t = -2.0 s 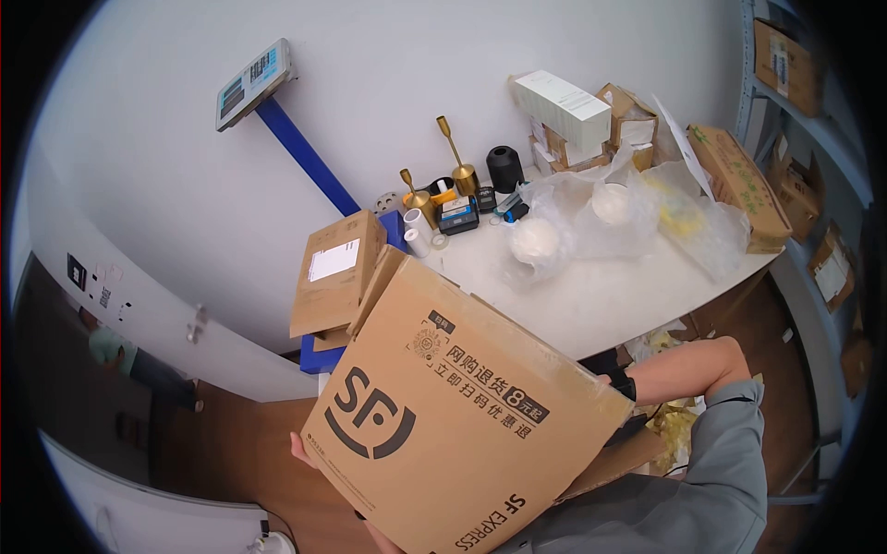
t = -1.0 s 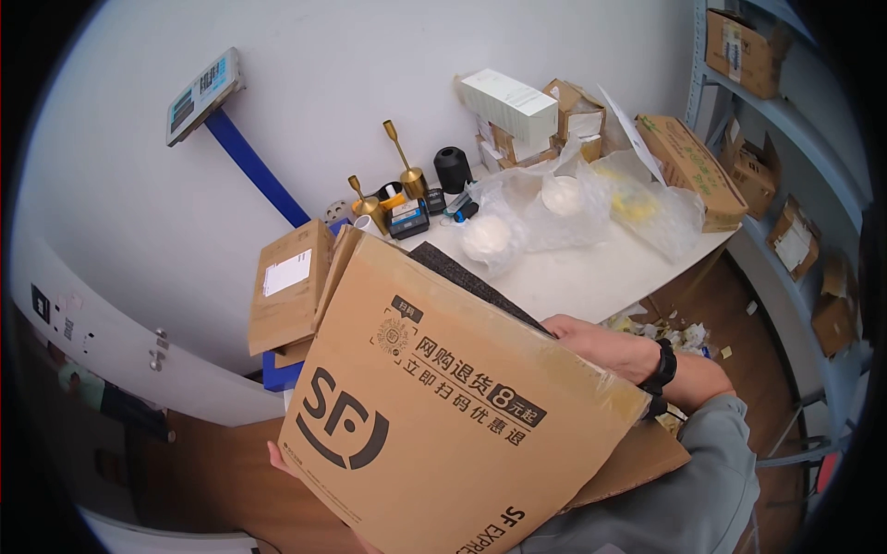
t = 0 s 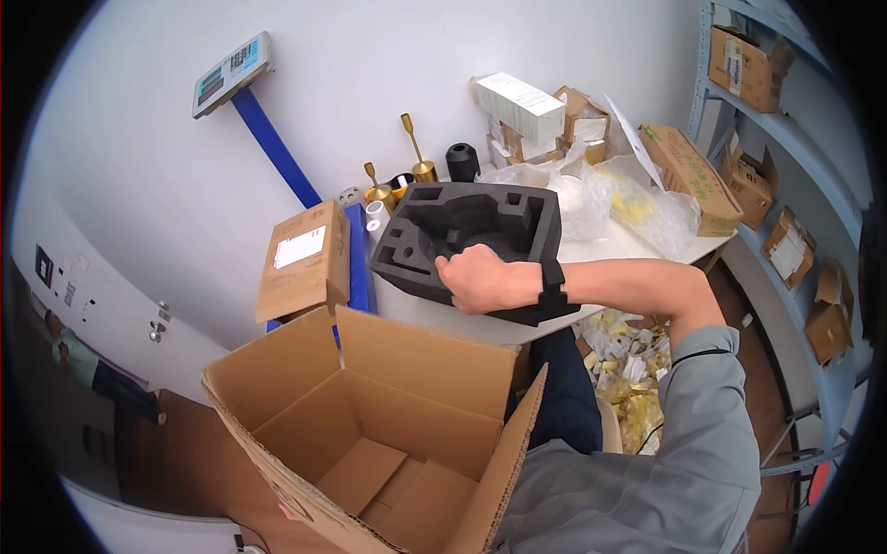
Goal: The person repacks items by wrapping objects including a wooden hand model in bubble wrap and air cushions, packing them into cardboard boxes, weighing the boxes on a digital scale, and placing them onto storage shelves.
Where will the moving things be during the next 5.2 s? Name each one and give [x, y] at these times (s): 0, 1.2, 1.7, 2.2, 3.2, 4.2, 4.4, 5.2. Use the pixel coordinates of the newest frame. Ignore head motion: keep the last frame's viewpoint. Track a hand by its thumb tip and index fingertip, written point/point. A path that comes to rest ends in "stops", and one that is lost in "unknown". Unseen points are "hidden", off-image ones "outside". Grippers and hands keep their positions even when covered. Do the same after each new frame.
SF Express cardboard box: hidden hidden [214, 221] [244, 223] stops
black foam insert: [468, 247] [442, 277] [442, 277] [442, 277] [446, 271] [439, 271] stops
white dish in small air cushion wrap: [571, 205] [571, 205] [571, 205] [571, 205] [571, 205] [571, 205] [571, 205] [512, 200]
right hand: [463, 299]/[454, 271] [348, 439]/[308, 354] [250, 103]/[256, 106] [290, 145]/[302, 145] [484, 236]/[458, 188] [571, 229]/[580, 233] [537, 216]/[549, 214] [524, 213]/[525, 199]

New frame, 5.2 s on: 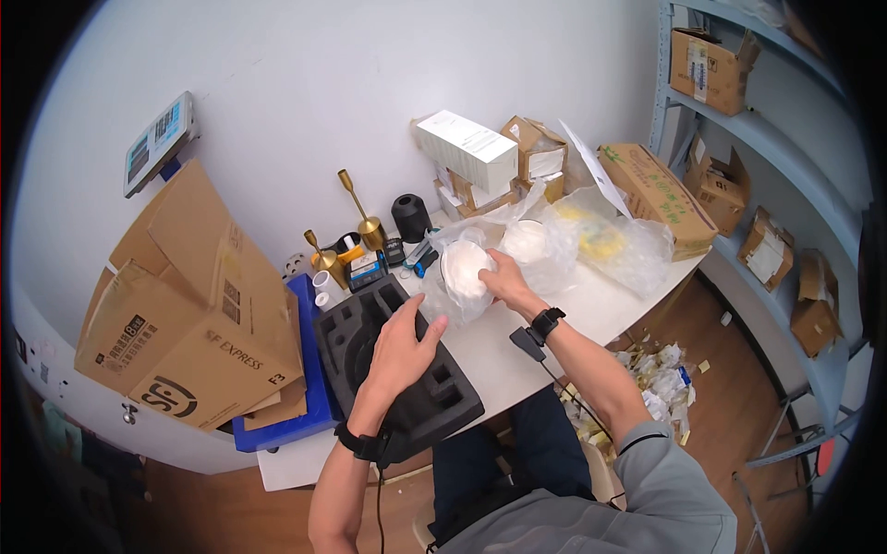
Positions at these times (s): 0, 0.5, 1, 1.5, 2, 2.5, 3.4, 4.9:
white dish in small air cushion wrap: [464, 269] [486, 283] [467, 421] [484, 421] [364, 407] [354, 387] [269, 460] [271, 476]
left hand: [450, 324]/[425, 300] [459, 243]/[456, 245] [484, 325]/[468, 305] [480, 393]/[484, 376] [356, 338]/[356, 343] [350, 339]/[344, 336] [362, 357]/[352, 323] [349, 348]/[352, 351]
right hand: [481, 273]/[480, 254] [503, 264]/[496, 229] [548, 345]/[536, 300] [599, 403]/[563, 373] [444, 325]/[412, 323] [389, 328]/[383, 323] [392, 314]/[389, 302] [390, 336]/[415, 335]

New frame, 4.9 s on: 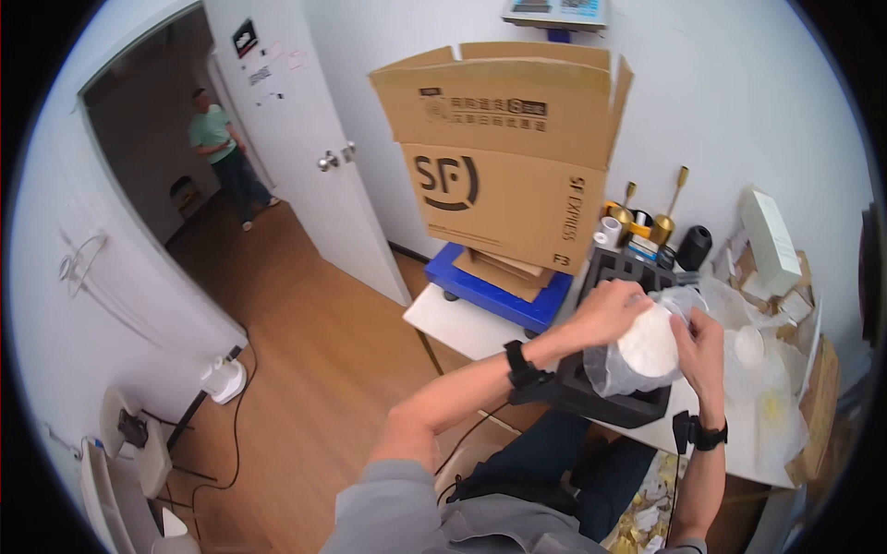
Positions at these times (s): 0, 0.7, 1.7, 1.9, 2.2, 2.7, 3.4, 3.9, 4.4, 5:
white dish in small air cushion wrap: [647, 341] [652, 328] [649, 305] [657, 308] [658, 309] [658, 314] [653, 312] [659, 310] [665, 320] [687, 288]
left hand: [646, 300]/[635, 302] [643, 320]/[644, 291] [614, 278]/[626, 284] [625, 284]/[633, 287] [659, 321]/[649, 295] [633, 305]/[631, 304] [623, 295]/[635, 287] [646, 319]/[635, 290] [640, 336]/[635, 298] [695, 329]/[674, 245]
right hand: [675, 320]/[686, 336] [700, 296]/[702, 307] [675, 311]/[679, 282] [678, 300]/[695, 281] [687, 292]/[713, 282] [711, 294]/[722, 288] [681, 299]/[665, 288] [687, 307]/[669, 296] [691, 308]/[666, 304] [710, 288]/[691, 274]

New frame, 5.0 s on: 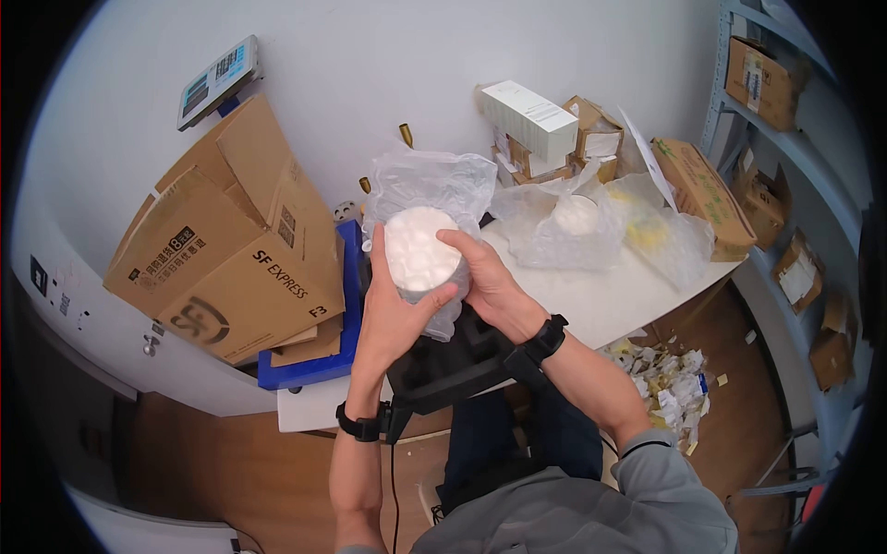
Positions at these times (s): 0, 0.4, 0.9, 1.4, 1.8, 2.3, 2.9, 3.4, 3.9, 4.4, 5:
white dish in small air cushion wrap: [421, 249] [408, 266] [436, 290] [434, 309] [438, 315] [432, 328] [437, 340] [443, 317] stops
white dish in large air cushion wrap: [575, 216] [575, 216] [575, 216] [575, 216] [575, 216] [575, 216] [575, 216] [575, 216] [572, 213] [575, 207] [587, 340]
left hand: [450, 281]/[380, 225] [429, 303]/[379, 249] [438, 329]/[416, 274] [433, 346]/[427, 303] [431, 352]/[414, 307] [434, 359]/[439, 325] [433, 350]/[422, 294] [442, 367]/[422, 298] [448, 342]/[421, 279] [540, 434]/[528, 399] [564, 348]/[577, 336]
right hand: [443, 230]/[427, 228] [433, 247]/[414, 245] [444, 264]/[436, 255] [442, 288]/[453, 273] [457, 293]/[461, 287] [441, 333]/[427, 307] [441, 318]/[433, 299] [587, 264]/[592, 256] [579, 243]/[575, 229] [588, 242]/[588, 242] [597, 381]/[618, 331]

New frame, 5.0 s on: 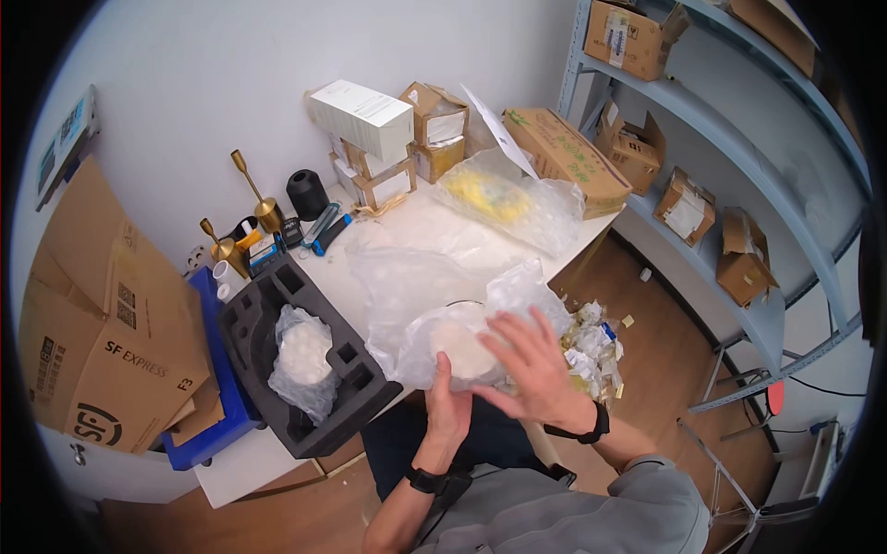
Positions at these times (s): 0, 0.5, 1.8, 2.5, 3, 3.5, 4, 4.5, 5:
white dish in large air cushion wrap: [462, 341] [454, 333] [458, 353] [469, 365] [466, 362] [479, 356] [420, 365] [311, 363] [272, 365]
left hand: [440, 355]/[452, 336] [426, 346]/[438, 331] [425, 357]/[449, 342] [431, 362]/[456, 347] [430, 363]/[454, 348] [444, 370]/[464, 344] [383, 414]/[404, 348] [274, 387]/[296, 332] [228, 420]/[237, 339]
right hand: [483, 385]/[488, 330] [549, 317]/[559, 310] [497, 329]/[505, 350] [504, 336]/[504, 322] [511, 328]/[521, 301] [495, 320]/[495, 330] [427, 307]/[440, 304] [306, 307]/[259, 276] [264, 297]/[264, 282]

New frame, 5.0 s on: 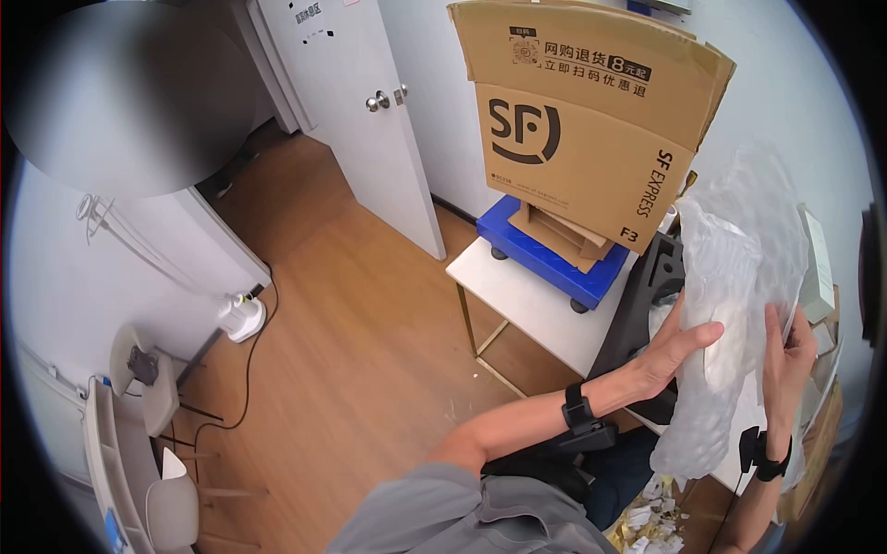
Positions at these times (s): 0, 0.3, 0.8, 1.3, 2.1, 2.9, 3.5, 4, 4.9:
white dish in large air cushion wrap: [723, 332] [708, 317] [703, 329] [712, 325] [712, 354] [715, 332] [715, 325] [726, 313] [694, 315]
left hand: [716, 326]/[718, 289] [707, 310]/[720, 308] [686, 300]/[701, 302] [703, 328]/[705, 315] [701, 342]/[702, 338] [697, 296]/[708, 300] [709, 308]/[711, 305] [709, 321]/[706, 291] [696, 279]/[673, 286]
right hand: [772, 311]/[771, 302] [734, 330]/[730, 292] [724, 364]/[721, 340] [723, 343]/[730, 322] [754, 283]/[739, 260] [705, 383]/[735, 313] [699, 424]/[750, 413] [726, 352]/[756, 344] [707, 304]/[695, 324]

